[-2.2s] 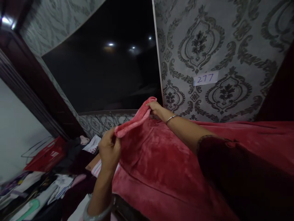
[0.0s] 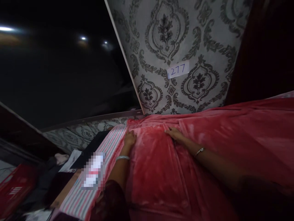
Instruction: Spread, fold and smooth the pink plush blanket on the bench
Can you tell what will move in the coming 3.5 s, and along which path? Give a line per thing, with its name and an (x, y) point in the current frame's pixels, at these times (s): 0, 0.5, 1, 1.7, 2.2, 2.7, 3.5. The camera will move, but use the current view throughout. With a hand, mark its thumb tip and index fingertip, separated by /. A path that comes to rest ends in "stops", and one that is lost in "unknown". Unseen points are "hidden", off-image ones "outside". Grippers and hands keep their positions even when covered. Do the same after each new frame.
folded pink plush blanket: (181, 163) (182, 163) (180, 164) (186, 164) (182, 163) (192, 166) (195, 164)
left hand: (135, 133)/(133, 132) (133, 136)/(131, 135) (132, 151)/(125, 143) (156, 144)/(156, 138) (172, 131)/(169, 125) (177, 137)/(176, 136) (194, 166)/(190, 151)
right hand: (166, 132)/(164, 131) (167, 133)/(166, 131) (169, 162)/(167, 142) (180, 190)/(170, 181) (180, 204)/(167, 176) (241, 218)/(219, 197) outside/(233, 215)

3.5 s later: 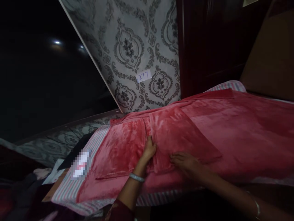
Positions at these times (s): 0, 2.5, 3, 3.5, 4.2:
folded pink plush blanket: (154, 141) (125, 150) (182, 150) (184, 148) (177, 135)
left hand: (155, 144)/(154, 134) (108, 143)/(106, 142) (158, 176)/(154, 162) (141, 143)/(140, 143) (141, 135)/(139, 132)

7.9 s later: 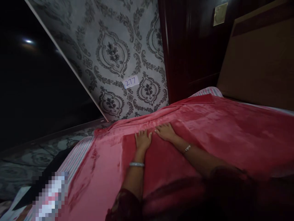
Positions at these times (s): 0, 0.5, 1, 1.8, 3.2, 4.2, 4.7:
folded pink plush blanket: (161, 155) (161, 156) (166, 158) (162, 157) (160, 139) (168, 169) (167, 167)
left hand: (150, 131)/(146, 127) (150, 134)/(147, 130) (136, 138)/(132, 135) (150, 149)/(145, 138) (96, 159)/(97, 144) unknown
right hand: (154, 128)/(154, 126) (155, 131)/(155, 128) (170, 126)/(170, 123) (166, 140)/(164, 130) (217, 119)/(207, 110) (163, 139)/(160, 132) (172, 130)/(172, 128)

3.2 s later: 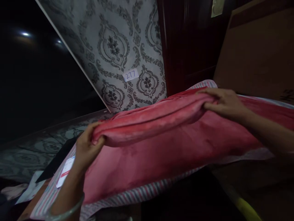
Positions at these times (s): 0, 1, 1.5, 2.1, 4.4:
folded pink plush blanket: (154, 120) (162, 151) (162, 149) (159, 150) (157, 125)
right hand: (200, 103)/(193, 96) (159, 126)/(157, 121) (168, 119)/(168, 117) (152, 128)/(148, 122) (194, 122)/(193, 117)

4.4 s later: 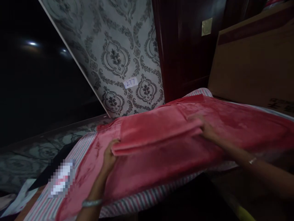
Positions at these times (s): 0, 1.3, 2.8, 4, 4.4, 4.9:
folded pink plush blanket: (155, 130) (157, 141) (157, 141) (159, 142) (157, 137) (157, 143)
left hand: (125, 153)/(124, 149) (149, 132)/(144, 126) (125, 157)/(122, 149) (126, 159)/(122, 154) (127, 158)/(123, 151) (125, 158)/(123, 150)
right hand: (190, 127)/(189, 123) (159, 128)/(157, 122) (190, 139)/(191, 132) (194, 146)/(194, 135) (192, 139)/(191, 130) (192, 142)/(195, 130)

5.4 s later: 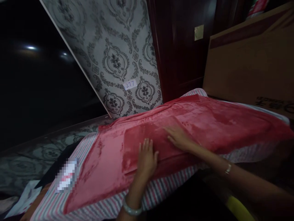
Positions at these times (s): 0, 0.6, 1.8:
left hand: (153, 152)/(150, 142) (167, 163)/(162, 148) (153, 135)/(152, 128)
right hand: (169, 137)/(163, 128) (150, 130)/(147, 125) (160, 131)/(159, 124)

